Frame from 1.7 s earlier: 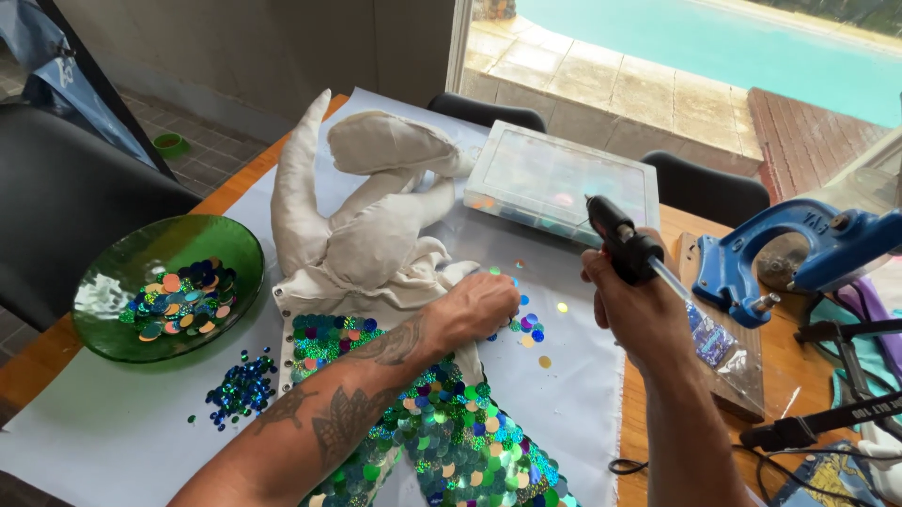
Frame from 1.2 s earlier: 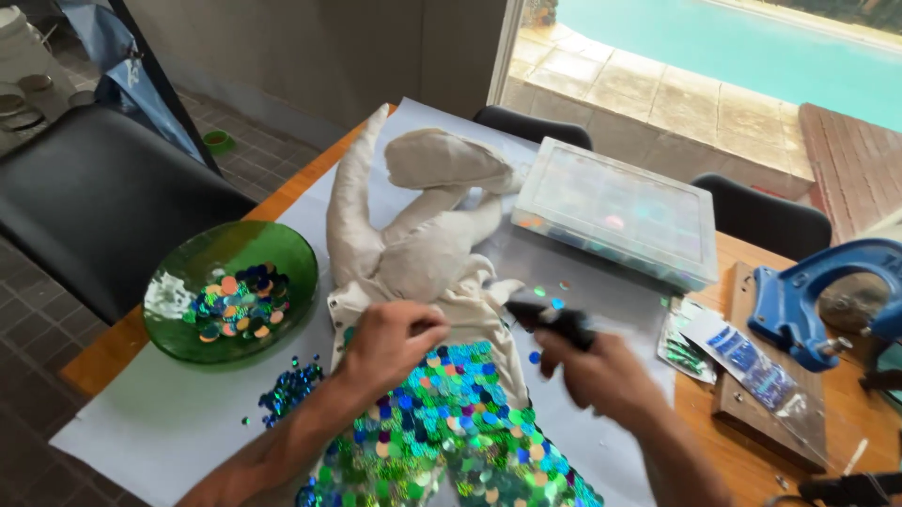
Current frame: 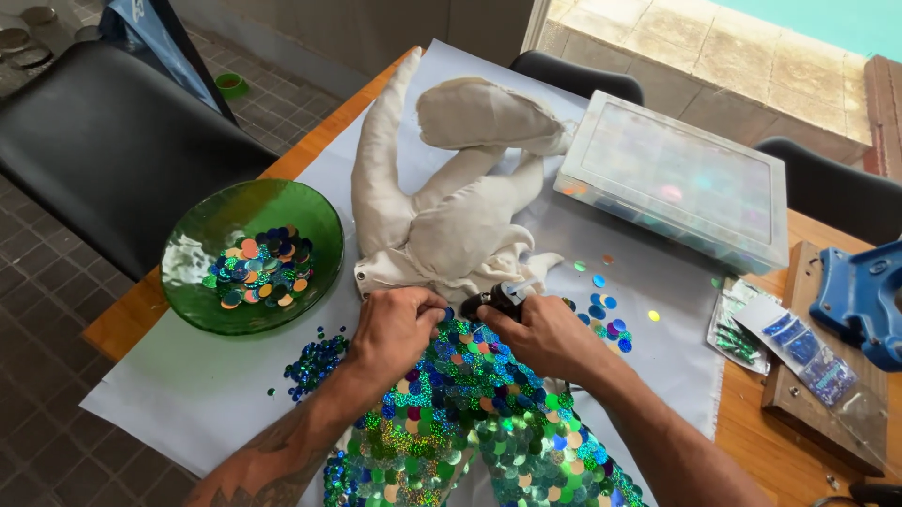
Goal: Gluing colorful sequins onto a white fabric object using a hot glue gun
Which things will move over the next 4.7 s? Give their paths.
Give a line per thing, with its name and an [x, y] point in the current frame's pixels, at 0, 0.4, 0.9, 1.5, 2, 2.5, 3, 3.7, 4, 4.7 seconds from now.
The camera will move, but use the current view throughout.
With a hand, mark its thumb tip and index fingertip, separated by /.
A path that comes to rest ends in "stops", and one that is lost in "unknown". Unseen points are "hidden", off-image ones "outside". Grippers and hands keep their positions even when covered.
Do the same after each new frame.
black hot glue gun: [505, 300] [502, 302] [529, 309] [615, 328] [678, 350] [676, 349] [682, 346] [679, 348] [635, 351] [510, 308]
blue round sequin: hidden hidden hidden hidden hidden hidden hidden hidden [521, 316] [442, 312]
left hand: [441, 314]/[449, 308] [440, 316]/[445, 310] [459, 310]/[462, 309] [443, 330]/[440, 328] [410, 337]/[456, 316] [418, 331]/[455, 305] [442, 348]/[470, 323] [570, 332]/[566, 334] [512, 320]/[518, 320] [434, 318]/[445, 309]
right hand: [475, 304]/[512, 349] [478, 307]/[514, 349] [504, 319]/[533, 363] [608, 329]/[584, 355] [689, 350]/[649, 361] [690, 350]/[648, 361] [690, 349]/[650, 358] [686, 353]/[647, 360] [628, 355]/[601, 372] [489, 317]/[516, 360]

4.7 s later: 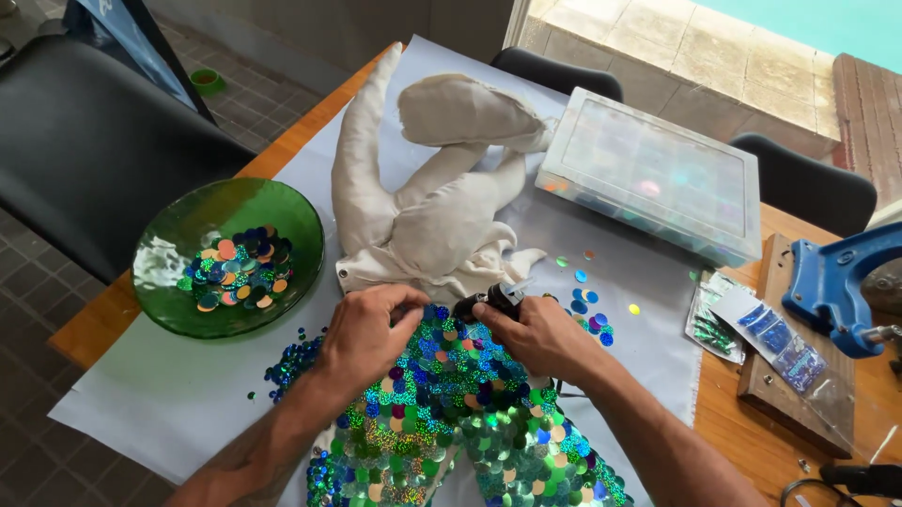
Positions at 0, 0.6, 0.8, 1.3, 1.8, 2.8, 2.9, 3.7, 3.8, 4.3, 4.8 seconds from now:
black hot glue gun: [496, 301] [492, 303] [503, 304] [640, 334] [652, 336] [706, 331] [705, 330] [696, 330] stops
blue round sequin: [428, 307] [436, 309] [447, 311] hidden hidden hidden hidden hidden hidden hidden hidden
left hand: [420, 313]/[431, 304] [429, 312]/[431, 304] [439, 314]/[440, 306] [458, 307]/[459, 301] [431, 315]/[449, 318] [547, 316]/[566, 322] [578, 313]/[577, 320] [600, 321]/[623, 328] [600, 331]/[618, 335] [598, 333]/[599, 335] [608, 317]/[624, 302]
right hand: [476, 311]/[503, 353] [474, 310]/[507, 349] [482, 315]/[508, 354] [647, 328]/[610, 363] [670, 332]/[629, 357] [719, 333]/[676, 340] [717, 332]/[677, 340] [716, 335]/[668, 335] [717, 337]/[667, 336] [711, 337]/[664, 336] [705, 333]/[665, 344]

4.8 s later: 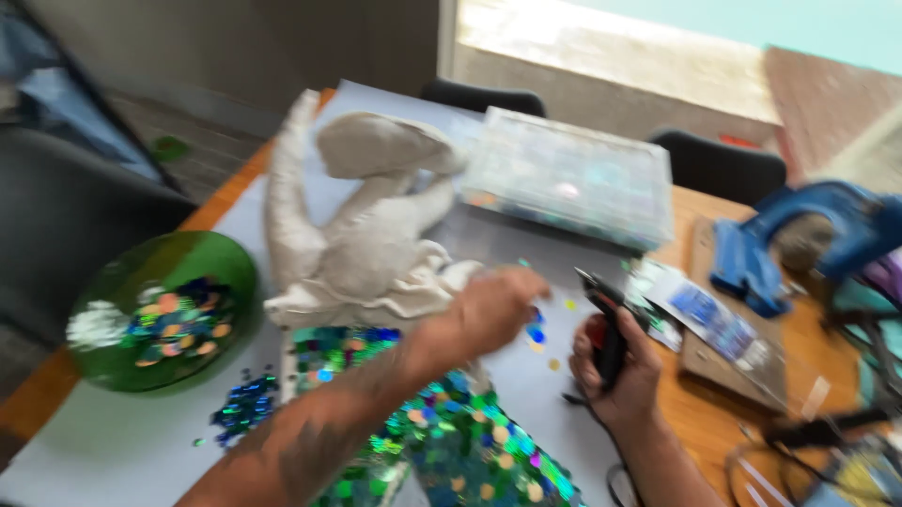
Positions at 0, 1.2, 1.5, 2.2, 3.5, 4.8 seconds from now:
bunch of green and blue sequins: hidden [182, 305] [172, 307] [192, 283] [539, 336] [539, 336]
left hand: [535, 313]/[547, 297] [163, 317]/[173, 313] [164, 319]/[179, 311] [171, 277]/[183, 272] [496, 340]/[508, 326] [439, 456]/[462, 406]
right hand: [623, 314]/[589, 331] [613, 307]/[584, 323] [610, 306]/[579, 332] [611, 306]/[578, 330] [634, 309]/[595, 311] [622, 308]/[594, 320]

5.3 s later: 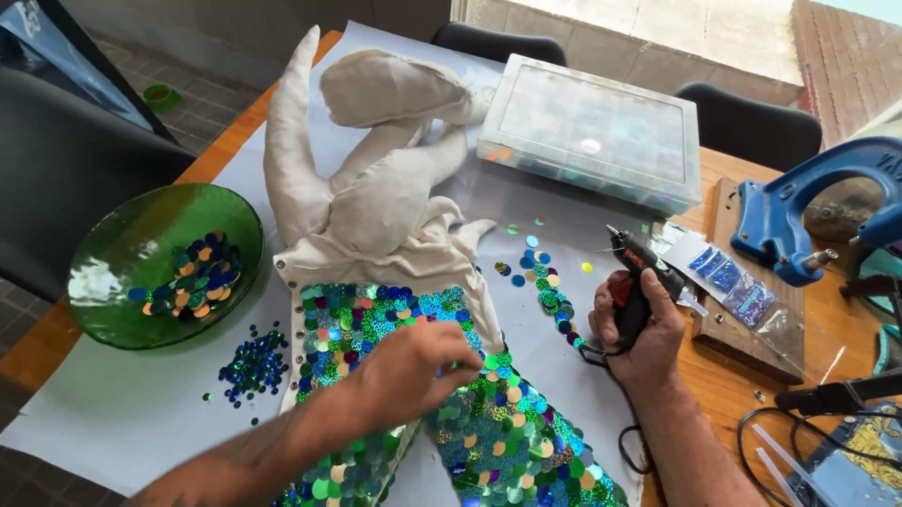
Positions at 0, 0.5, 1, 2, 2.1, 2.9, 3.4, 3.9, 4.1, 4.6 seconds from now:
black hot glue gun: [640, 273] [637, 279] [639, 273] [526, 282] [483, 279] [446, 268] [449, 269] [519, 282] [546, 284] [592, 291]
shiny round sequin: hidden hidden hidden [414, 311] [384, 297] [404, 288] [407, 288] [412, 288] stops
left hand: [477, 376]/[479, 370] [483, 341]/[480, 340] [544, 304]/[552, 297] [408, 316]/[414, 308] [377, 304]/[384, 292] [396, 294]/[403, 288] [398, 294]/[406, 288] [404, 293]/[409, 293] [402, 297]/[410, 296] [377, 309]/[413, 292]
right hand: [647, 273]/[614, 284] [652, 277]/[612, 277] [651, 275]/[610, 275] [513, 295]/[510, 316] [460, 291]/[483, 329] [423, 268]/[461, 311] [426, 267]/[466, 305] [501, 283]/[513, 329] [539, 280]/[536, 325] [606, 277]/[572, 312]

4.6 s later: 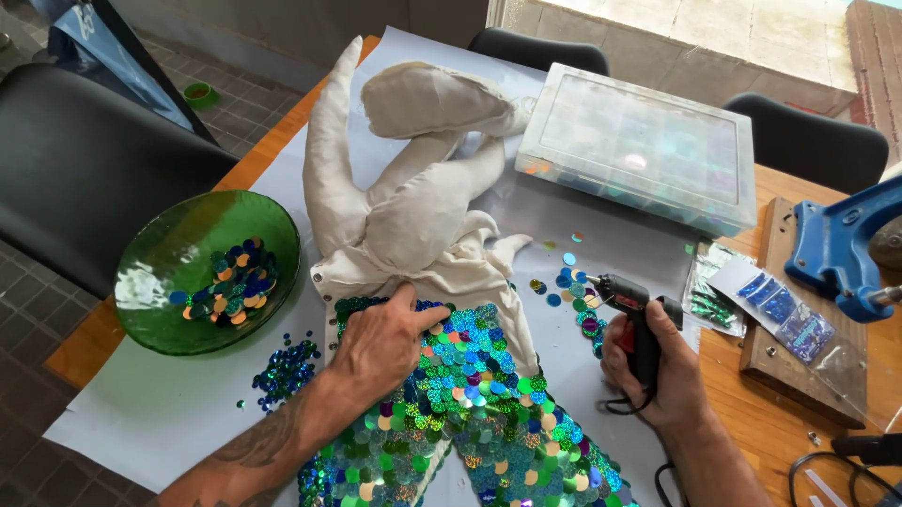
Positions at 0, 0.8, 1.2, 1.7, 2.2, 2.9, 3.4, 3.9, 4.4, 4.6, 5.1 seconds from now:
black hot glue gun: [637, 317] [636, 317] [648, 316] [670, 303] [562, 317] [494, 291] [505, 289] [588, 314] [652, 316] stops
green round sequin: hidden hidden hidden hidden [456, 289] [445, 303] [450, 303] [456, 305] [458, 309] [458, 309] hidden
left hand: [411, 323]/[447, 307] [401, 328]/[446, 308] [441, 326]/[476, 301] [575, 302]/[582, 304] [475, 291]/[477, 288] [436, 302]/[442, 304] [442, 299]/[446, 307] [455, 307]/[453, 307] [436, 327]/[456, 308] [427, 334]/[454, 310] [424, 327]/[466, 308]
right hand: [653, 303]/[614, 337] [651, 305]/[613, 340] [666, 307]/[621, 335] [699, 302]/[645, 313] [550, 317]/[548, 357] [473, 292]/[507, 342] [481, 288]/[513, 337] [583, 310]/[571, 357] [673, 307]/[624, 335] stops

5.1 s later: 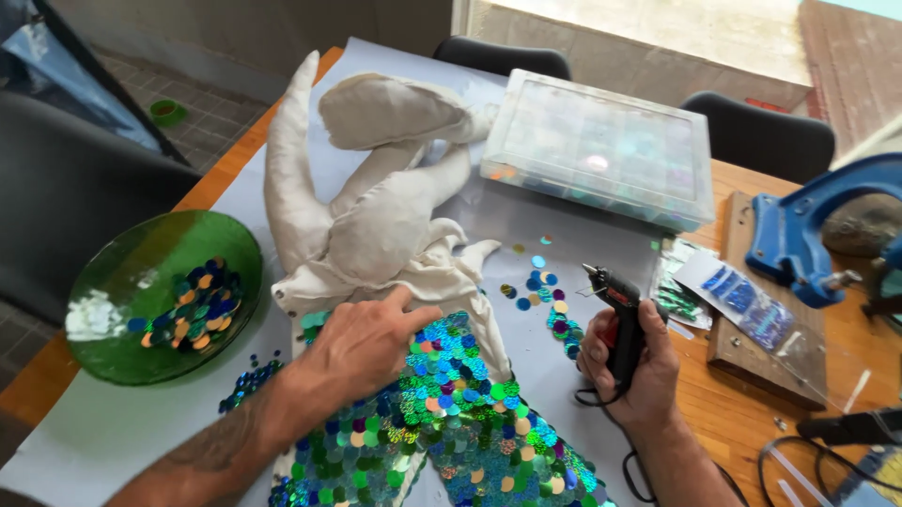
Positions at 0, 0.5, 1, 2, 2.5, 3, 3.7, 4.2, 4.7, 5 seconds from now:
black hot glue gun: [624, 307] [631, 308] [584, 324] [474, 296] [557, 318] [621, 313] [620, 315] [629, 316] [668, 306] [659, 308]
dark green round sequin: hidden hidden [480, 279] [432, 311] [438, 309] [444, 310] [444, 310] [444, 310] hidden hidden
left hand: [398, 335]/[439, 314] [517, 294]/[515, 298] [479, 275]/[480, 276] [430, 311]/[428, 315] [430, 314]/[419, 324] [423, 337]/[435, 323] [421, 340]/[450, 307] [420, 348]/[445, 310] [565, 343]/[579, 343] [574, 352]/[569, 350]
right hand: [646, 302]/[599, 331] [663, 305]/[607, 321] [577, 316]/[556, 357] [453, 296]/[500, 340] [553, 318]/[542, 360] [640, 306]/[598, 341] [640, 309]/[596, 340] [648, 310]/[605, 341] [698, 305]/[638, 321] [685, 305]/[628, 324]

